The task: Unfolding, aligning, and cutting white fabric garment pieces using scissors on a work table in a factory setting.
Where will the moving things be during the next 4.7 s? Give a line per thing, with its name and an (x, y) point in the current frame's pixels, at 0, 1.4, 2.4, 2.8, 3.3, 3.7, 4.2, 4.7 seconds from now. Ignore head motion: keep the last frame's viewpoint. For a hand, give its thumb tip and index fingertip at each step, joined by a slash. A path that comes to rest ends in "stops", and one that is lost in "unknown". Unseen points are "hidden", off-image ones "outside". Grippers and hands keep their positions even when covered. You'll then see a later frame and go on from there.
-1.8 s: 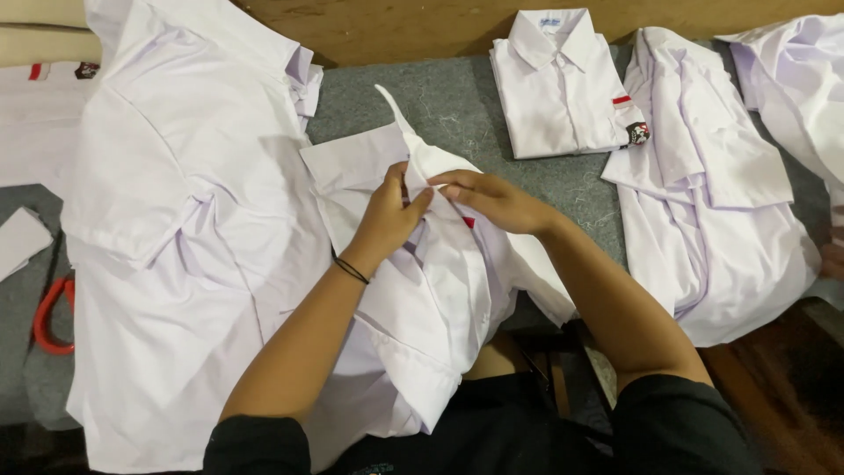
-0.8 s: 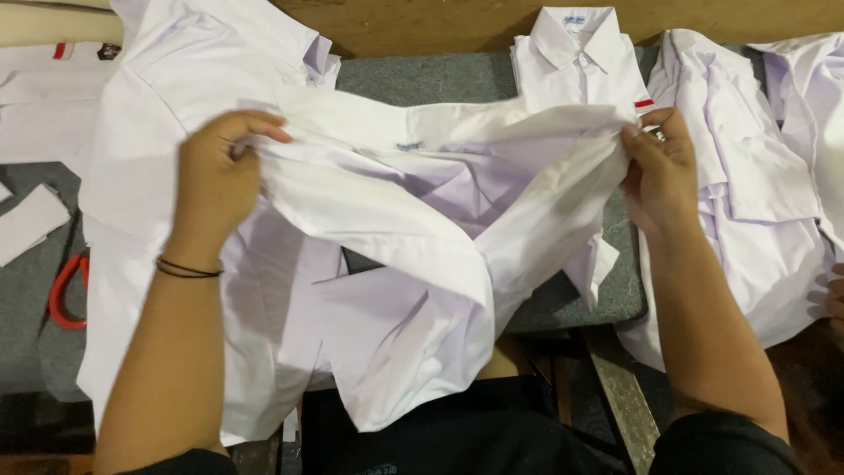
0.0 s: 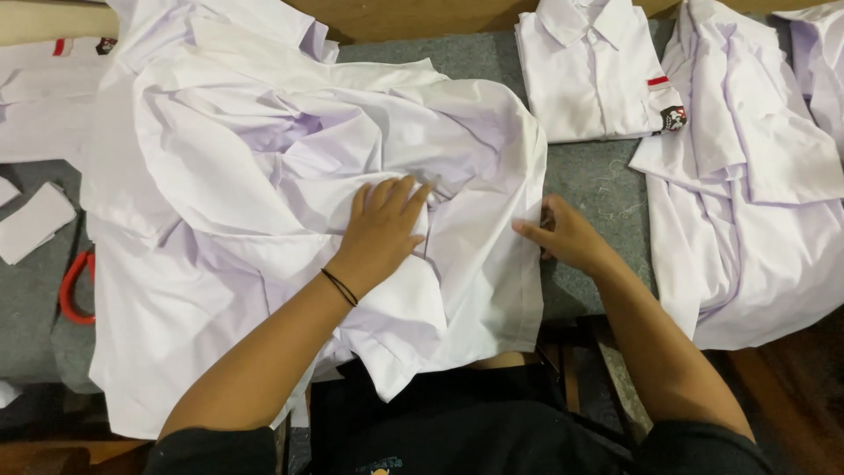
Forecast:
left hand: (415, 239)/(426, 189) (386, 327)/(389, 320) (484, 319)/(484, 302) (478, 267)/(475, 225) stops
right hand: (518, 227)/(534, 213) (570, 264)/(583, 204) (546, 231)/(545, 214) (514, 249)/(508, 223) (521, 227)/(523, 225) (617, 183)/(624, 200) (523, 279)/(520, 260) (540, 249)/(541, 246)

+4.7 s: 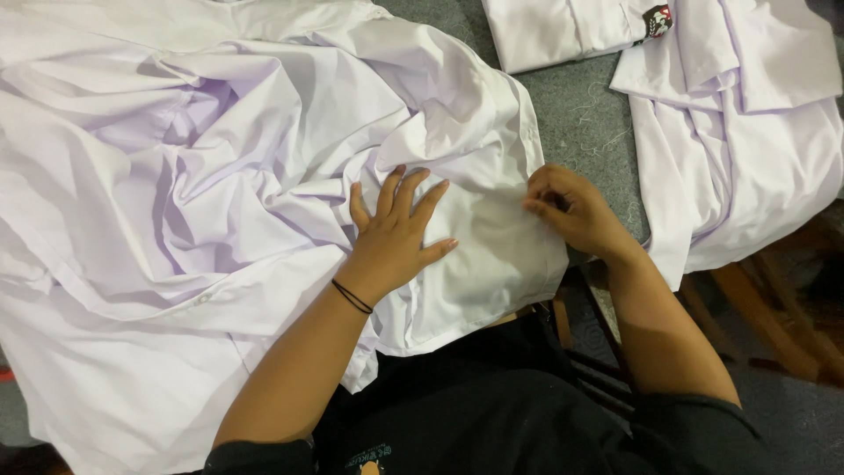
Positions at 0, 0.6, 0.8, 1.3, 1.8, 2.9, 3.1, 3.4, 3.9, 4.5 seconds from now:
white collared shirt: (303, 185) (299, 182) (294, 188) (288, 198) (305, 185) (298, 176) stops
left hand: (453, 242)/(442, 186) (434, 217)/(439, 206) (424, 211)/(434, 214) (459, 299)/(476, 270) (448, 124)/(427, 57) (447, 135)/(422, 58) (447, 134)/(424, 57) (446, 134)/(424, 56) (445, 133)/(424, 57) (443, 101)/(430, 71)
right hand: (525, 206)/(525, 202) (541, 152)/(549, 132) (545, 162)/(551, 131) (571, 171)/(565, 150) (447, 80)/(446, 55) (443, 92)/(446, 85) (447, 90)/(448, 85) (452, 67)/(452, 65) (461, 81)/(461, 78) (428, 62)/(426, 60)

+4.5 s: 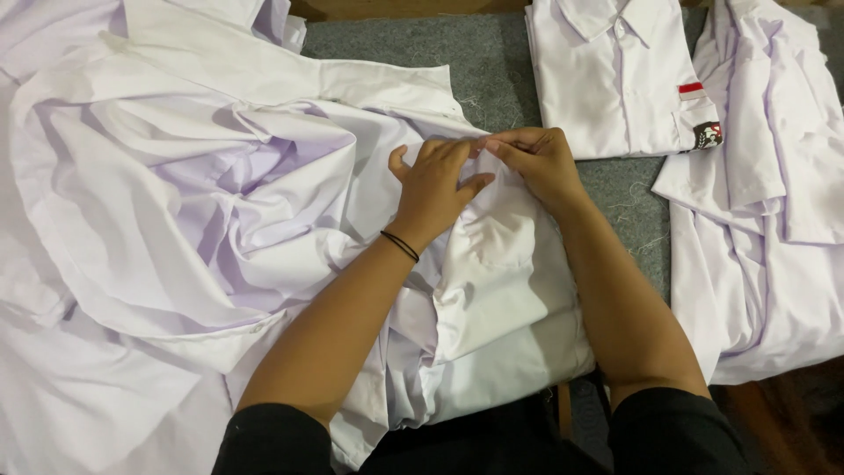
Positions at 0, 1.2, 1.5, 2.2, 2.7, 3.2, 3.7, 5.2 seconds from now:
left hand: (489, 179)/(482, 148) (463, 170)/(465, 180) (457, 172)/(464, 182) (471, 174)/(466, 178) (478, 177)/(472, 173) (482, 174)/(472, 173) (478, 172)/(467, 174) (490, 177)/(472, 172)
right hand: (483, 143)/(481, 140) (489, 161)/(490, 172) (481, 171)/(476, 179) (493, 159)/(491, 164) (560, 129)/(572, 94) (494, 166)/(494, 169) (481, 171)/(478, 176) (486, 169)/(479, 158)

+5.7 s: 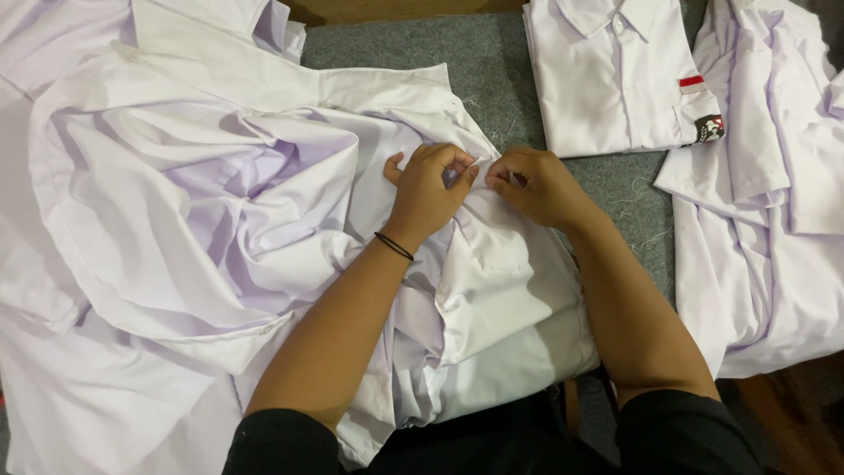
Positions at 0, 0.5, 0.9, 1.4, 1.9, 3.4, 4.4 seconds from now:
right hand: (492, 179)/(491, 180) (486, 158)/(478, 149) (489, 161)/(475, 145) (492, 159)/(490, 162) (478, 175)/(476, 170) (490, 159)/(492, 164) (480, 159)/(478, 157)

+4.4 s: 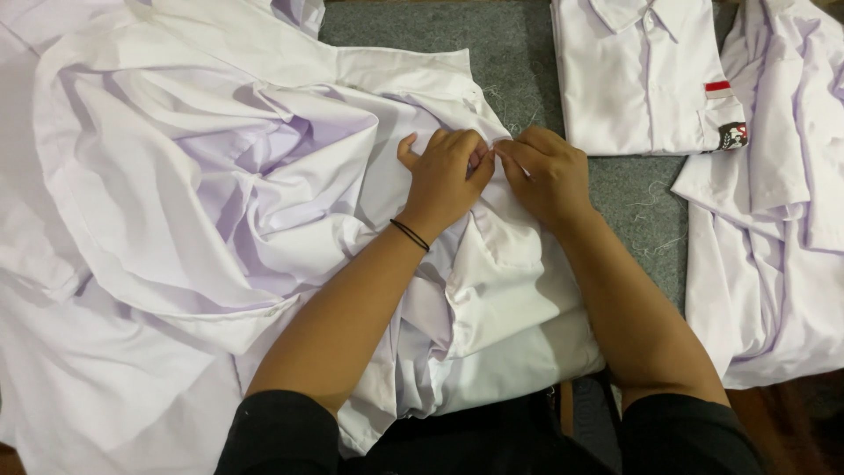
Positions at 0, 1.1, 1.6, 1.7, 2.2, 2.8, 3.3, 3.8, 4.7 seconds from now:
white collared shirt: (343, 214) (351, 215) (358, 225) (357, 244) (359, 229) (359, 229) (359, 229) (356, 244) (355, 210)
red-handled scissors: hidden outside outside outside outside outside outside (570, 77) (587, 117)
left hand: (493, 154)/(481, 164) (484, 159)/(476, 166) (436, 225)/(433, 208) (375, 263)/(379, 245) outside outside outside (456, 223)/(458, 214) (503, 158)/(514, 138)
right hand: (501, 150)/(499, 147) (491, 160)/(503, 166) (436, 202)/(446, 209) (381, 238)/(395, 250) outside outside outside (528, 130)/(542, 102) (571, 147)/(603, 129)

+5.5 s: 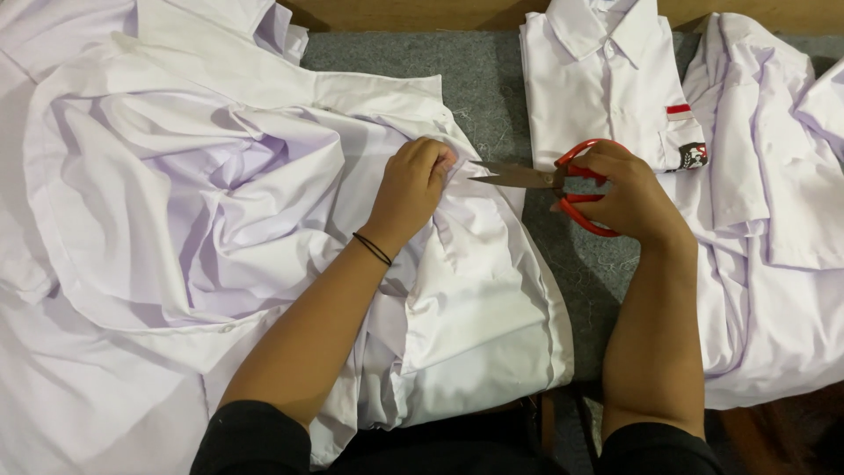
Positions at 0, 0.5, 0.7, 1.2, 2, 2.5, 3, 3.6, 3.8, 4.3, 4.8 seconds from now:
red-handled scissors: (551, 179) (544, 175) (552, 173) (547, 175) (538, 172) (535, 173) (533, 175) (533, 170) (558, 145) (547, 151) (509, 165)
left hand: (451, 160)/(450, 163) (443, 153)/(443, 163) (440, 152)/(443, 163) (449, 167)/(448, 176) (454, 161)/(446, 169) (455, 160)/(446, 172) (458, 164)/(447, 172) (442, 147)/(440, 158) (461, 164)/(448, 175) (478, 177)/(478, 178) (414, 222)/(422, 198)
right hand: (565, 209)/(567, 166) (566, 196)/(565, 162) (568, 194)/(568, 158) (559, 188)/(564, 159) (554, 189)/(558, 155) (554, 191)/(557, 160) (549, 192)/(551, 162) (546, 186)/(551, 155) (565, 171)/(576, 141) (552, 174)/(565, 148) (477, 206)/(510, 182)

